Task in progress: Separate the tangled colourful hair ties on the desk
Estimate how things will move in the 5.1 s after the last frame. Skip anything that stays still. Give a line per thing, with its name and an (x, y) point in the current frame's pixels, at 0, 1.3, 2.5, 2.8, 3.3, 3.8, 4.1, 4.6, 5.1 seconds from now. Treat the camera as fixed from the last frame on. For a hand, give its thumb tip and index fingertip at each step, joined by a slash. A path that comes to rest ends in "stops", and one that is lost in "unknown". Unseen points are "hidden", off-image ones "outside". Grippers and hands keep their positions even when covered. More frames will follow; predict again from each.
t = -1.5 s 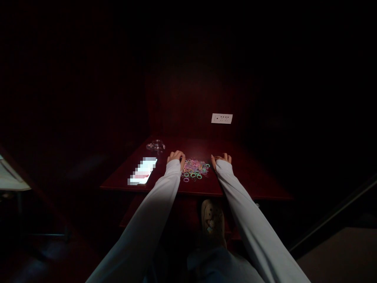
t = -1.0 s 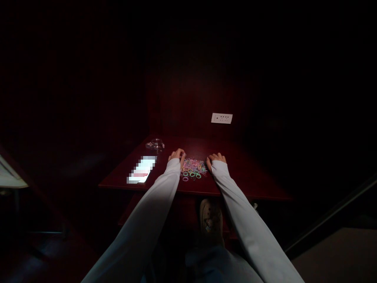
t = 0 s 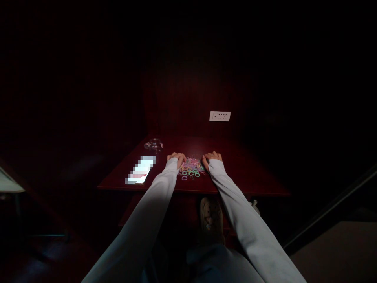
pink hair tie: hidden hidden hidden hidden hidden hidden hidden (188, 159) (196, 154)
left hand: (180, 157)/(185, 163) (174, 153)/(176, 159) (177, 160)/(182, 161) (179, 161)/(182, 161) (184, 164)/(184, 162) (184, 163)/(182, 164) (184, 159)/(182, 161) stops
right hand: (203, 156)/(203, 161) (191, 160)/(189, 163) (188, 160)/(188, 160) (191, 157)/(191, 159) (191, 158)/(191, 159) (190, 159)/(190, 160) (188, 161)/(187, 157) (185, 160)/(186, 161) (198, 153)/(198, 155)

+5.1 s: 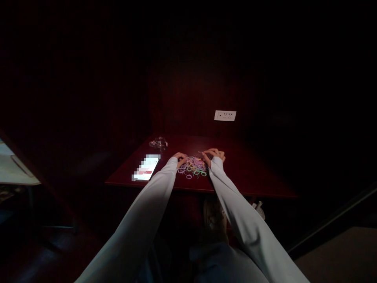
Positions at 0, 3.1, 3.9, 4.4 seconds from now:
left hand: (188, 158)/(185, 161) (190, 163)/(193, 159) (196, 169)/(197, 158) (193, 166)/(195, 158)

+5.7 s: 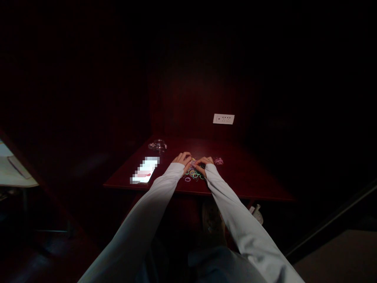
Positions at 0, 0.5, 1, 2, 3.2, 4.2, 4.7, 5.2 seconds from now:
pink hair tie: hidden hidden (193, 162) (219, 161) hidden hidden hidden hidden
right hand: (191, 163)/(194, 166) (194, 162)/(195, 165) (194, 163)/(193, 163) (220, 159)/(221, 164) (196, 165)/(195, 161) (197, 164)/(197, 163) (193, 163)/(195, 164) (192, 163)/(194, 164)

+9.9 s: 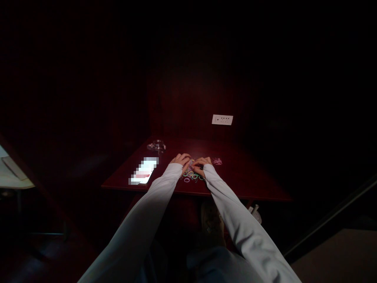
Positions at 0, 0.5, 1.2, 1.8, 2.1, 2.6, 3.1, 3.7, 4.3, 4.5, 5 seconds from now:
pink hair tie: hidden (194, 163) (220, 160) hidden hidden hidden hidden hidden hidden hidden hidden
right hand: (190, 166)/(190, 166) (193, 162)/(193, 164) (220, 156)/(220, 160) (212, 160)/(211, 161) (212, 158)/(210, 160) (201, 160)/(200, 164) (198, 158)/(194, 164) (195, 162)/(191, 166) (196, 162)/(192, 165) (195, 163)/(192, 168) (198, 162)/(195, 169)

